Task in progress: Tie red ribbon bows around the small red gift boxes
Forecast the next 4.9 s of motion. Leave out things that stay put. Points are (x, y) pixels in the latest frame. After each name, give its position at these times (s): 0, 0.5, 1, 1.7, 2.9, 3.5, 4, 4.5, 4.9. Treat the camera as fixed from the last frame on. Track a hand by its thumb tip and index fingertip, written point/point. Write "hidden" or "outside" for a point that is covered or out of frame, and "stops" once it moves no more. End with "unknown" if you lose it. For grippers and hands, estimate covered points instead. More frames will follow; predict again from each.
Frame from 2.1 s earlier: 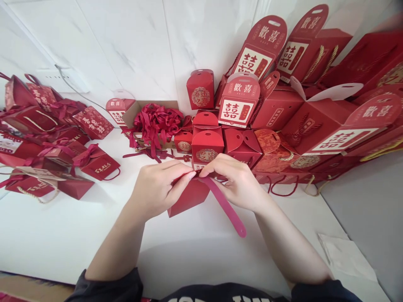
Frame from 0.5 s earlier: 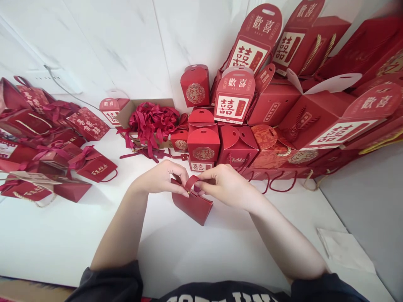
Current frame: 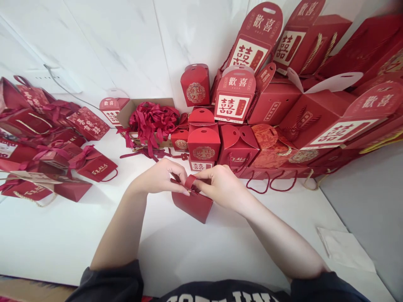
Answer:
red gift box with window: (193, 206) (193, 205) (194, 206) (192, 196) (193, 190) stops
short red handle strap: (190, 181) (189, 182) (186, 188) (188, 170) stops
left hand: (191, 194)/(183, 191) (190, 194)/(185, 192) (189, 195)/(186, 193) (189, 182)/(180, 189) (187, 176)/(190, 177) (185, 177)/(190, 179) (185, 177)/(189, 181) (186, 177)/(189, 180) (188, 180)/(187, 179)
right hand: (196, 181)/(190, 193) (199, 185)/(190, 192) (193, 191)/(191, 192) (194, 174)/(194, 176) (195, 172)/(194, 174) (196, 179)/(196, 176) (197, 181)/(194, 176) (194, 178)/(195, 175) (195, 175)/(193, 169)

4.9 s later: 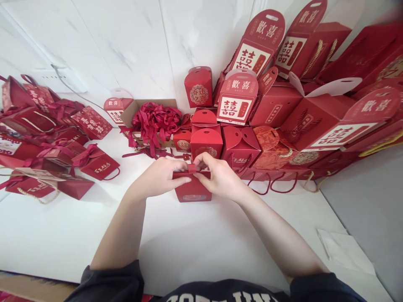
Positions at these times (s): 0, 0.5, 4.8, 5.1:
red gift box with window: (193, 188) (195, 190) (86, 178) (86, 178)
right hand: (198, 174)/(196, 168) (200, 175)/(195, 167) (279, 184)/(268, 183) (274, 172)/(267, 168)

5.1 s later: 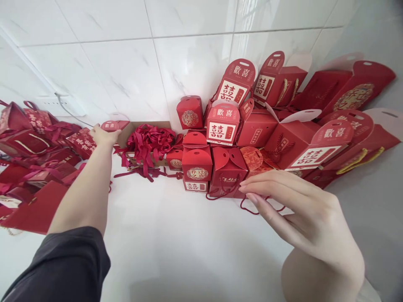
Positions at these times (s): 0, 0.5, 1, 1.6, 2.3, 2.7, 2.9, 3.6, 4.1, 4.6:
small red double-happiness box with cord handles: (114, 130) (106, 127) (160, 156) (208, 212) (213, 213) (212, 221) stops
left hand: (123, 126)/(98, 126) (118, 124)/(82, 119) (159, 191)/(152, 155) (197, 232)/(202, 194) (199, 229)/(209, 204) (196, 233)/(208, 207) (195, 237)/(208, 212) (206, 239)/(216, 200) (165, 161)/(166, 161) (154, 139)/(154, 133)
right hand: (255, 198)/(247, 195) (251, 184)/(245, 182) (254, 200)/(245, 197) (219, 227)/(218, 227) (236, 222)/(215, 202) (230, 240)/(229, 246) (233, 221)/(227, 222) (220, 220)/(211, 215) (213, 234)/(215, 233) (214, 235)/(216, 233)

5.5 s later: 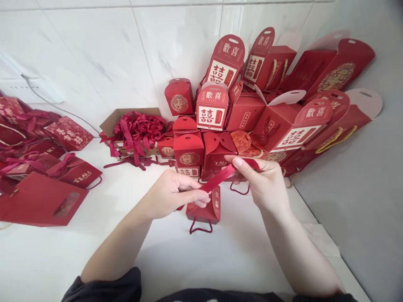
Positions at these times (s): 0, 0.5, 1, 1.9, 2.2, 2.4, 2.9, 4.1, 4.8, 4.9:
long red satin ribbon: (220, 176) (260, 184) (225, 253) (234, 227) (236, 229) stops
left hand: (209, 195)/(210, 199) (177, 218)/(169, 227) (192, 184)/(209, 179) (207, 194)/(209, 195) (208, 195)/(210, 196) (208, 194)/(209, 196) (211, 198)/(216, 193) (212, 196)/(216, 196) (202, 186)/(201, 192) (200, 187)/(200, 193)

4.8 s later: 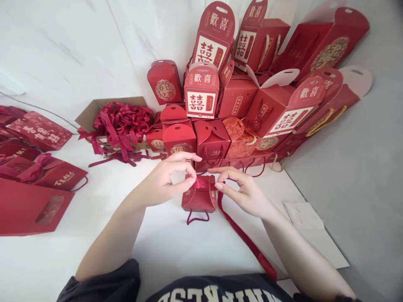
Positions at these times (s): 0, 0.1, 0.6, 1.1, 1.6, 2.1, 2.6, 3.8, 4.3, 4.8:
long red satin ribbon: (230, 221) (230, 222) (222, 217) (222, 216) (222, 216) (181, 176) (175, 177) (202, 186) (194, 177) (200, 180)
left hand: (195, 178)/(195, 185) (192, 180)/(193, 186) (186, 187)/(186, 185) (180, 185)/(183, 183) (183, 183)/(180, 188) (148, 154)/(155, 154) (110, 148)/(124, 149) (171, 161)/(164, 145) (200, 160)/(187, 150) (205, 165)/(194, 152)
right hand: (217, 184)/(217, 188) (210, 186)/(210, 191) (193, 172)/(196, 181) (189, 172)/(190, 181) (186, 175)/(185, 184) (215, 171)/(215, 176) (219, 206)/(217, 192) (237, 143)/(237, 141) (200, 156)/(197, 158) (199, 161)/(199, 163)

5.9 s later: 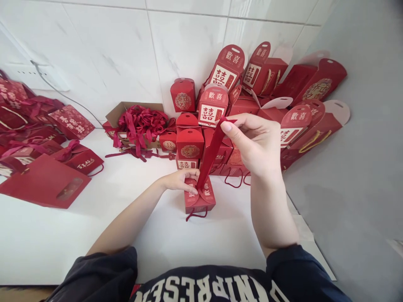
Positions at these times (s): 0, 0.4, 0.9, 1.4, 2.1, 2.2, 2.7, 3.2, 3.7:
long red satin ribbon: (210, 156) (210, 156) (211, 157) (203, 181) (214, 183) (218, 183) (192, 196) (180, 200) (198, 187)
left hand: (197, 195)/(205, 184) (198, 196)/(206, 184) (202, 193)/(204, 192) (201, 193)/(203, 193) (203, 193)/(204, 195) (203, 191)/(204, 193) (204, 188)/(203, 192) unknown
right hand: (224, 125)/(222, 132) (224, 125)/(221, 130) (227, 125)/(220, 129) (209, 190)/(204, 184) (229, 176)/(225, 176) (236, 176)/(231, 177) (167, 213)/(166, 217) (192, 184)/(193, 184) (211, 188)/(214, 189)

